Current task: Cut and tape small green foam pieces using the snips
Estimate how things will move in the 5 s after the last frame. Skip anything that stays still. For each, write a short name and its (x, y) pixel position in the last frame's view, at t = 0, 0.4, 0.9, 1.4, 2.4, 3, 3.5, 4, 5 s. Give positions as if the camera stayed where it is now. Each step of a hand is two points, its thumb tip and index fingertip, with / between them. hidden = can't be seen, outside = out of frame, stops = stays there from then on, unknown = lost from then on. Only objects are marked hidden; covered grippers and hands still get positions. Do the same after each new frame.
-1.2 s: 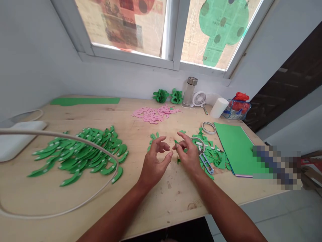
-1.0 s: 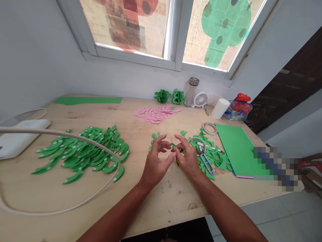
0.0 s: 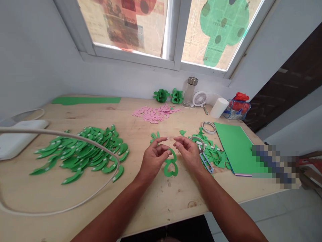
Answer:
curved green foam cutout: (171, 163) (173, 168) (171, 166) (169, 162) (170, 155) (168, 148) (166, 150) (167, 149) (167, 154)
left hand: (172, 151)/(167, 140) (175, 155)/(173, 145) (174, 154)/(173, 147) (169, 152)/(168, 141) (173, 150)/(168, 146) (170, 152)/(171, 145) (169, 152)/(171, 149) (170, 152)/(172, 149) (170, 149)/(171, 152)
right hand: (176, 144)/(174, 140) (175, 145)/(175, 144) (174, 147)/(175, 149) (174, 148)/(174, 150) (173, 148)/(173, 150) stops

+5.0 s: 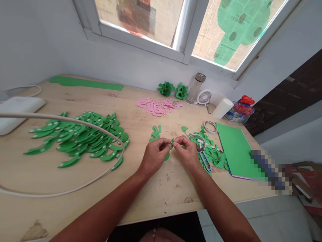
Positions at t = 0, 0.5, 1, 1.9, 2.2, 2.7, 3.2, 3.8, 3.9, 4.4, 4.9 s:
right hand: (174, 144)/(174, 145) (174, 144)/(174, 145) (175, 144)/(174, 145) (175, 143)/(174, 143) (175, 143)/(175, 144) (192, 135)/(189, 134) (206, 148)/(203, 147) (206, 148)/(203, 146) (206, 146)/(203, 144) (203, 144)/(200, 144) (202, 144)/(200, 145)

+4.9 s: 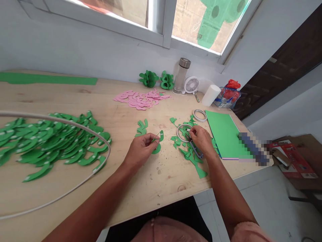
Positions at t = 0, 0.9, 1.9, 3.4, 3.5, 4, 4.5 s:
curved green foam cutout: (159, 143) (175, 152) (188, 148) (157, 133) (157, 133) (158, 136) (158, 136)
left hand: (161, 141)/(160, 142) (168, 156)/(176, 154) (188, 150)/(192, 150) (163, 133)/(162, 134) (165, 134)/(163, 134) (166, 136)/(162, 134) (167, 136)/(162, 134)
right hand: (191, 133)/(190, 134) (191, 132)/(190, 135) (194, 127)/(194, 130) (169, 136)/(168, 137) stops

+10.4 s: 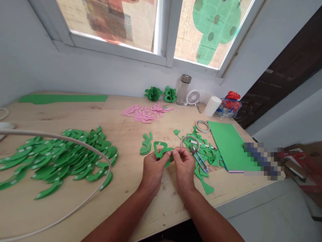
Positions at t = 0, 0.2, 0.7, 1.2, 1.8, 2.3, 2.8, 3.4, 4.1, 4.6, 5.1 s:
curved green foam cutout: (163, 151) (163, 151) (164, 150) (167, 148) (168, 148) (167, 148) (156, 149) hidden hidden hidden hidden
left hand: (172, 152)/(172, 152) (172, 152)/(171, 153) (172, 152)/(171, 153) (174, 151)/(174, 152) (170, 148)/(169, 153) (167, 147)/(167, 154) (159, 142)/(155, 151) (89, 155)/(89, 149) outside/(173, 222) unknown
right hand: (174, 151)/(173, 153) (176, 151)/(173, 153) (180, 149)/(177, 149) (176, 149)/(176, 152) (179, 149)/(175, 154) (171, 153)/(171, 157) (168, 156)/(167, 160) stops

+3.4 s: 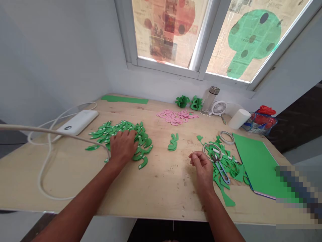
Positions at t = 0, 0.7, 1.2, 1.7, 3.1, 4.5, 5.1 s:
left hand: (136, 141)/(136, 136) (199, 188)/(209, 182) unknown

